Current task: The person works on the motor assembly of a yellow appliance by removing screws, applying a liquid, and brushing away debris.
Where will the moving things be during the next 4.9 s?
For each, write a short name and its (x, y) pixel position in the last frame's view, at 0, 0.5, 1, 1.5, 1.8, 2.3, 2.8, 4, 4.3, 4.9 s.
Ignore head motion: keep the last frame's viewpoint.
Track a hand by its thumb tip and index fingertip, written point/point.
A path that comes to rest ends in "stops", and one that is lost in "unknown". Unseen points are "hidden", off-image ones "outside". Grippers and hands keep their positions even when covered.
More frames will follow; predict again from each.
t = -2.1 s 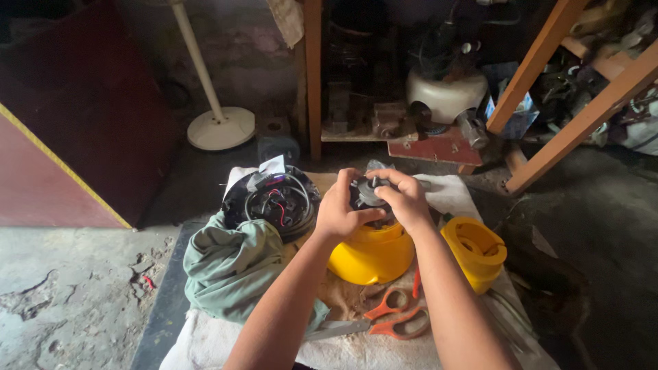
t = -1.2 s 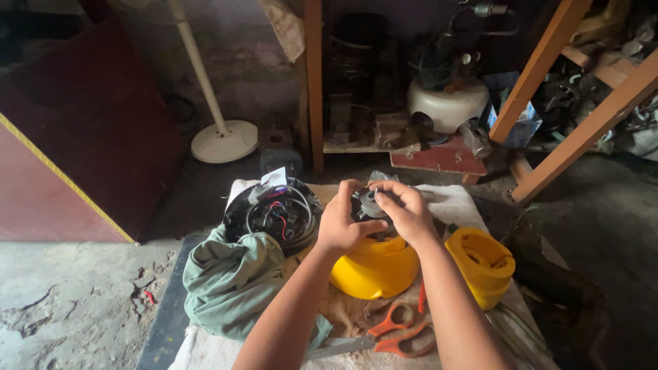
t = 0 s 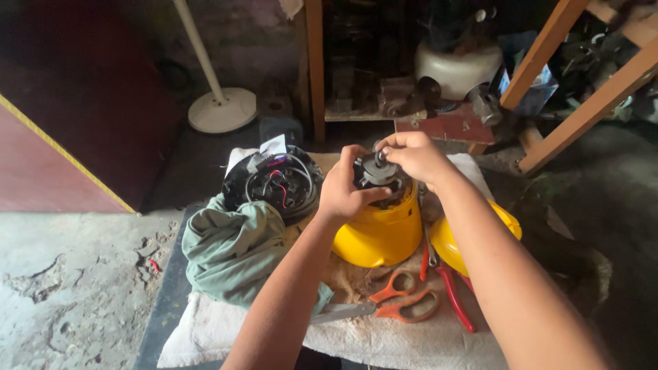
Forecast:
small black ring washer: (380, 159) (380, 157) (390, 137) (380, 155) (391, 136) (393, 147) hidden hidden hidden hidden
dark grey rubber disc: (379, 170) (379, 170) (379, 170) (379, 170) (379, 170) (379, 170) (379, 170) (379, 170) (383, 156) (456, 184)
right hand: (384, 152)/(378, 152) (384, 146)/(379, 145) (398, 131)/(392, 127) (386, 149)/(382, 148) (400, 131)/(393, 126) (400, 143)/(399, 134) (458, 185)/(456, 175) (369, 187)/(380, 143) (373, 175)/(385, 127) (447, 190)/(472, 163)

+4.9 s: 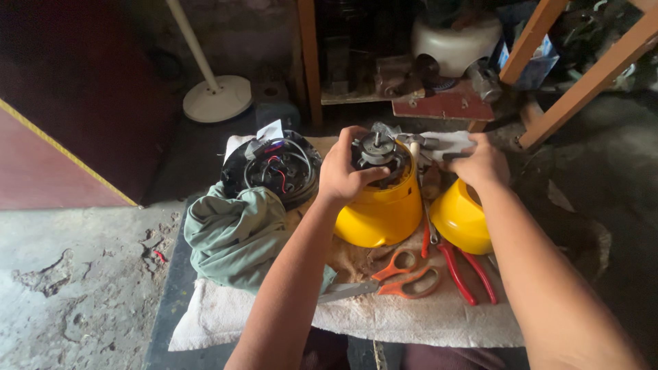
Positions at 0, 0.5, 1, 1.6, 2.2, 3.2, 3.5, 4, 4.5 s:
dark grey rubber disc: (455, 159) (455, 166) (454, 174) stops
worn metal disc washer: (377, 147) (377, 147) (377, 152) (377, 151) (379, 145) (381, 137) (385, 135) (409, 109) (442, 135)
left hand: (385, 172)/(363, 133) (387, 173)/(362, 131) (387, 172)/(367, 139) (386, 171)/(370, 140) (388, 172)/(367, 130) (387, 170)/(351, 138) (387, 171)/(352, 137) (386, 171)/(352, 137) (387, 171)/(361, 140)
right hand: (446, 167)/(471, 138) (415, 142)/(416, 122) (390, 141)/(382, 127) (389, 142)/(382, 134) (400, 160)/(376, 120) (385, 134)/(374, 127) (383, 129)/(374, 124) (417, 102)/(411, 92) (446, 137)/(444, 128)

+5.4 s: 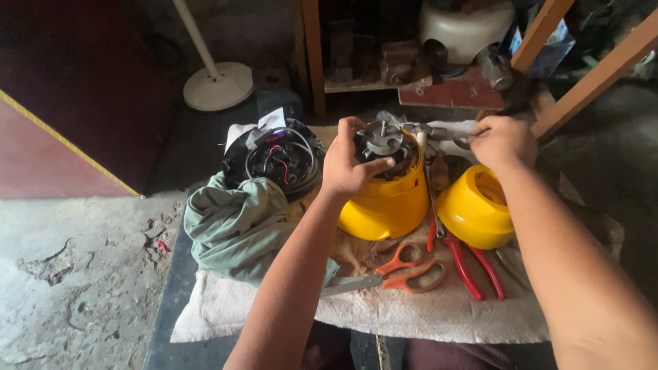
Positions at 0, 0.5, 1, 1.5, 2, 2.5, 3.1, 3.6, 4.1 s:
electric motor assembly: (385, 149) (383, 150) (387, 148) (379, 149) (377, 148) (374, 152) (368, 153) stops
worn metal disc washer: (468, 142) (474, 154) hidden hidden hidden hidden hidden hidden hidden
left hand: (392, 162)/(359, 126) (391, 164)/(359, 128) (394, 162)/(362, 126) (380, 153)/(367, 124) (375, 203)/(338, 154) (372, 210)/(352, 161) (369, 212)/(342, 170) (360, 198)/(338, 180) (387, 193)/(346, 151)
right hand: (472, 141)/(475, 134) (479, 155)/(480, 141) (436, 116)/(435, 107) (348, 129)/(356, 128) (358, 130)/(363, 128) (358, 134)/(361, 130) stops

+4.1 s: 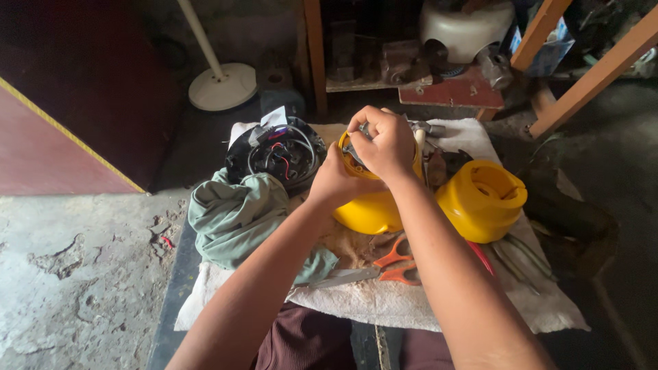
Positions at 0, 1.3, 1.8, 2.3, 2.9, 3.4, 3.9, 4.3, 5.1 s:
left hand: (382, 187)/(342, 146) (394, 183)/(334, 151) (396, 182)/(334, 155) (365, 194)/(342, 158) (354, 191)/(342, 165) (336, 183)/(332, 162) (382, 186)/(342, 134) (385, 189)/(342, 130) (385, 185)/(346, 134)

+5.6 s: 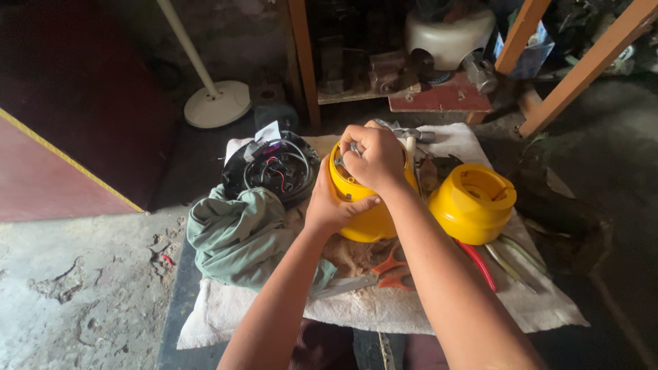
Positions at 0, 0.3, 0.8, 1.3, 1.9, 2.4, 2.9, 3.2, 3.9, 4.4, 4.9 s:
electric motor assembly: (353, 159) (353, 157) (358, 155) (360, 163) (356, 159) (353, 158) (354, 153) (353, 154) (352, 156) (366, 157) (366, 158)
left hand: (380, 202)/(339, 149) (379, 202)/(340, 173) (381, 189)/(329, 136) (384, 191)/(351, 137) (374, 183)/(344, 131) (360, 174)/(340, 157) (371, 169)/(355, 137) (369, 171)/(352, 136) (364, 173)/(349, 143) (375, 171)/(348, 140) (380, 172)/(350, 138)
right hand: (349, 150)/(348, 150) (351, 151)/(350, 151) (352, 152)/(350, 149) (350, 152)/(346, 150) (352, 151)/(348, 149) (351, 151)/(346, 149) (349, 151)/(345, 149) (347, 151)/(345, 148) (349, 152)/(346, 149) (362, 142)/(351, 126) (368, 138)/(356, 126)

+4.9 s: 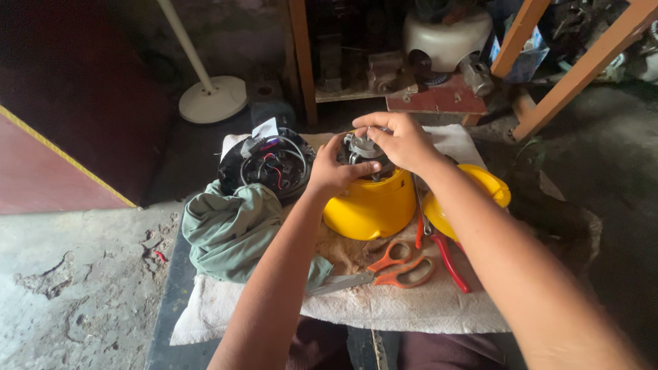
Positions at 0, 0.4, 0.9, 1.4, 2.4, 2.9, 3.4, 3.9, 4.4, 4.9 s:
dark grey rubber disc: (444, 164) (444, 164) (444, 164) (444, 164) (446, 143) (447, 135) (442, 128) (349, 117) (353, 131) (351, 128)
worn metal disc washer: hidden hidden hidden hidden hidden hidden (462, 121) (369, 109) (379, 122) (380, 126)
left hand: (380, 168)/(350, 135) (378, 168)/(348, 136) (379, 170)/(348, 133) (376, 172)/(346, 134) (376, 170)/(345, 135) (377, 167)/(345, 133) (377, 167)/(346, 133) (358, 118)/(355, 118) (354, 124)/(356, 127) (356, 128)/(350, 128)
right hand: (368, 135)/(357, 123) (369, 131)/(365, 122) (364, 132)/(372, 125) (361, 130)/(369, 123) (429, 162)/(433, 152) (446, 141)/(446, 129) (456, 127)/(466, 108) (374, 115)/(375, 100) (374, 117)/(372, 114) (376, 123)/(375, 118)

